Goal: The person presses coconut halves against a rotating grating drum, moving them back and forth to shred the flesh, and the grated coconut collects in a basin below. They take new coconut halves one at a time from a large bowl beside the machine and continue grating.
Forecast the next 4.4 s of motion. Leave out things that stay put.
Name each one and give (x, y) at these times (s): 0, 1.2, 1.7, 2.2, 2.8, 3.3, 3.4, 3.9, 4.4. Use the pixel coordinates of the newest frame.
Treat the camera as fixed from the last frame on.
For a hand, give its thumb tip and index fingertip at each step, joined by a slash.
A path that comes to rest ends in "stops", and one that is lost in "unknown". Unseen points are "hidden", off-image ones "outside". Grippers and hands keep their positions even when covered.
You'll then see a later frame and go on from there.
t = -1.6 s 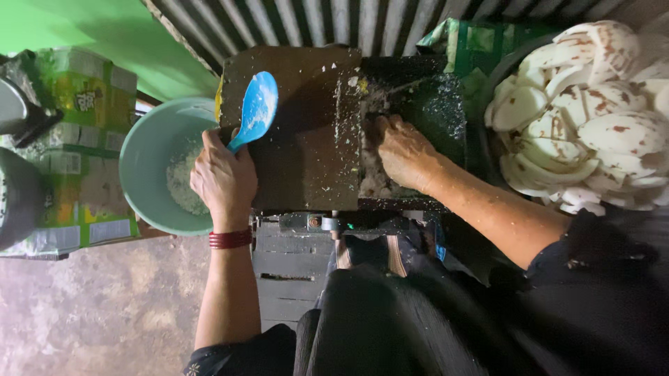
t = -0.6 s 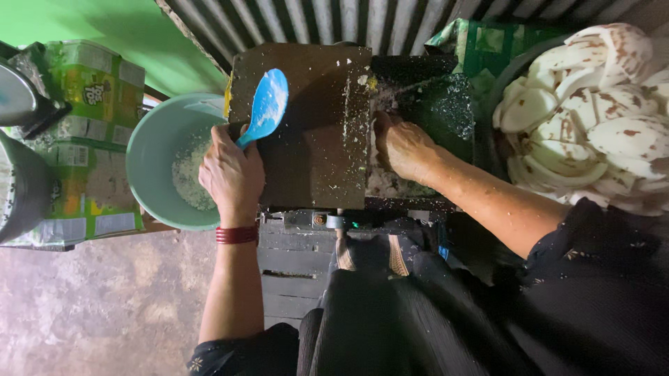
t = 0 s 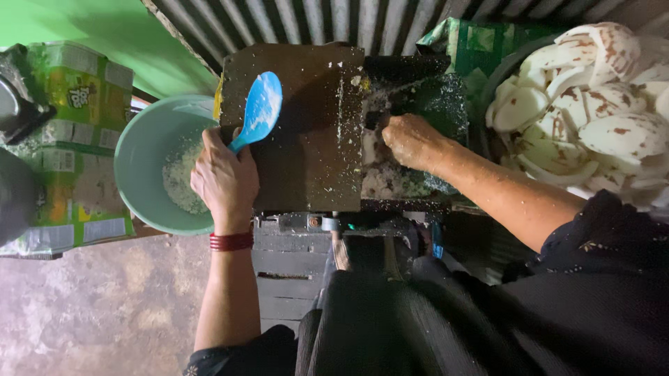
white coconut piece: (505, 91) (496, 110) (524, 77) (379, 107) (374, 119) (376, 113) (374, 115) hidden hidden
right hand: (398, 144)/(399, 144) (494, 117)/(499, 81) (537, 68)/(521, 51) (403, 114)/(401, 109) (396, 125)/(396, 124) (387, 125)/(386, 125) (387, 125)/(385, 125) (401, 129)/(401, 128) (387, 133)/(391, 137)

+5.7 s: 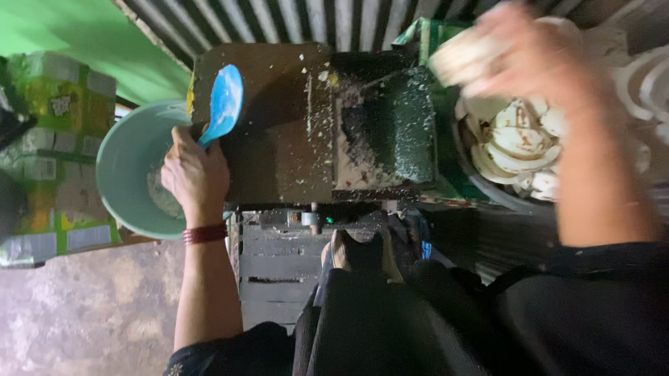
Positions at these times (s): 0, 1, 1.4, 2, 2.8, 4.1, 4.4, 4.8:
brown-speckled coconut piece: (466, 56) (358, 118) (354, 122) (354, 128) (358, 134) hidden hidden hidden
curved white coconut piece: hidden (561, 39) (561, 39) (561, 39) (561, 39) (561, 39) (561, 29) (561, 19)
right hand: (481, 92)/(488, 37) (374, 127)/(376, 129) (375, 135)/(377, 136) (381, 137)/(383, 136) (388, 131)/(378, 127) (356, 146)/(367, 154) unknown

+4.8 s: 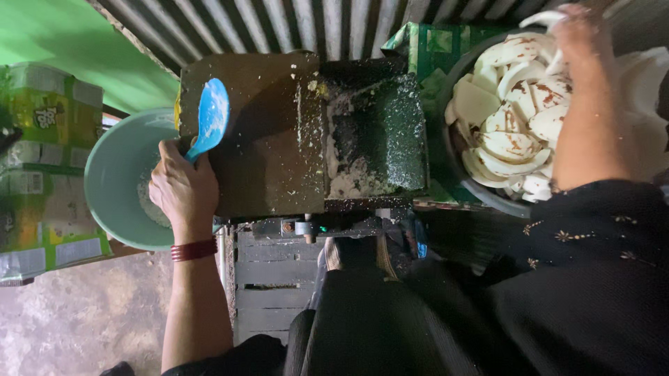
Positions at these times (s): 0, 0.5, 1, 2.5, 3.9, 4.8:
curved white coconut piece: (546, 21) (367, 109) (350, 127) (347, 145) stops
right hand: (544, 22)/(573, 2) (381, 120)/(382, 86) (364, 146)/(358, 121) (363, 158)/(361, 123) (361, 159)/(360, 158) (376, 161)/(377, 161)

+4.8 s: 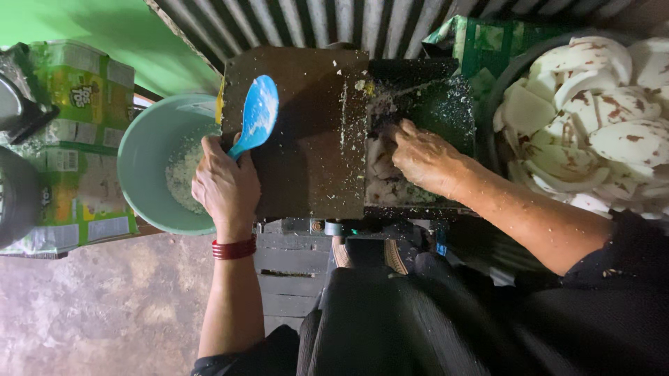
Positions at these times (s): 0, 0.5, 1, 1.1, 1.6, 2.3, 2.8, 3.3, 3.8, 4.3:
blue plastic spoon: (259, 113) (258, 110) (256, 108) (258, 109) (259, 111) (238, 115) (240, 104) (250, 97) (253, 103) (256, 105)
curved white coconut wedge: hidden hidden hidden hidden hidden outside outside (382, 130) (384, 137) (381, 138)
left hand: (241, 136)/(221, 145) (240, 134)/(221, 144) (241, 135)/(221, 144) (242, 136)/(222, 144) (243, 138)/(223, 145) (231, 149)/(210, 152) (233, 138)/(210, 143) (238, 131)/(215, 133) (239, 130)/(218, 140) (239, 130)/(219, 143)
right hand: (412, 163)/(413, 163) (403, 159)/(405, 160) (403, 144)/(404, 147) (402, 149)/(403, 152) (394, 156)/(392, 161) outside outside (400, 138)/(390, 118) (405, 147)/(403, 141) (401, 150)/(404, 151)

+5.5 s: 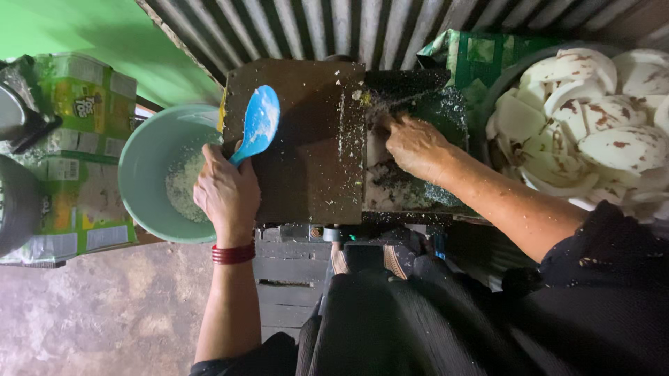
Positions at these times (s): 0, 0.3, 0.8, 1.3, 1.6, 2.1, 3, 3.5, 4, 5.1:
blue plastic spoon: (260, 122) (259, 120) (255, 115) (260, 117) (263, 115) (258, 116) (243, 118) (245, 110) (247, 105) (252, 116)
crescent-shaped coconut piece: outside outside outside outside outside outside outside outside (387, 132) (378, 134)
left hand: (242, 143)/(223, 155) (242, 144)/(222, 153) (240, 142)/(219, 150) (244, 141)/(224, 155) (245, 140)/(225, 151) (243, 142)/(223, 150) (236, 154)/(214, 155) (234, 142)/(212, 149) (238, 140)/(216, 142) (240, 146)/(217, 152)
right hand: (401, 150)/(403, 149) (397, 148)/(392, 143) (397, 137)/(396, 135) (392, 145)/(394, 147) (392, 149)/(391, 151) (395, 148)/(398, 149) (399, 141)/(398, 140) (648, 91)/(664, 76) (388, 113)/(389, 107) (394, 155)/(396, 147)

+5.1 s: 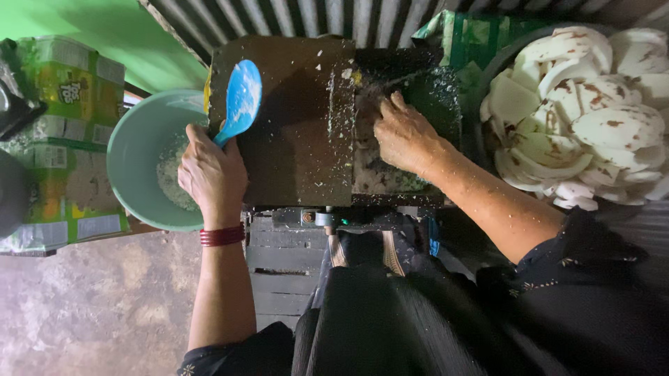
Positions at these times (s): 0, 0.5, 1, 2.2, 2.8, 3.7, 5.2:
crescent-shaped coconut piece: (371, 117) (367, 119) (371, 119) (372, 135) (370, 135) hidden hidden
large oval coconut piece: (616, 127) (616, 127) (616, 127) (616, 127) (616, 127) (616, 127) (523, 93)
right hand: (388, 140)/(390, 132) (390, 133)/(385, 117) (391, 143)/(394, 137) (385, 148)/(371, 135) (399, 142)/(406, 150) (389, 144)/(390, 148) (524, 124)/(538, 64)

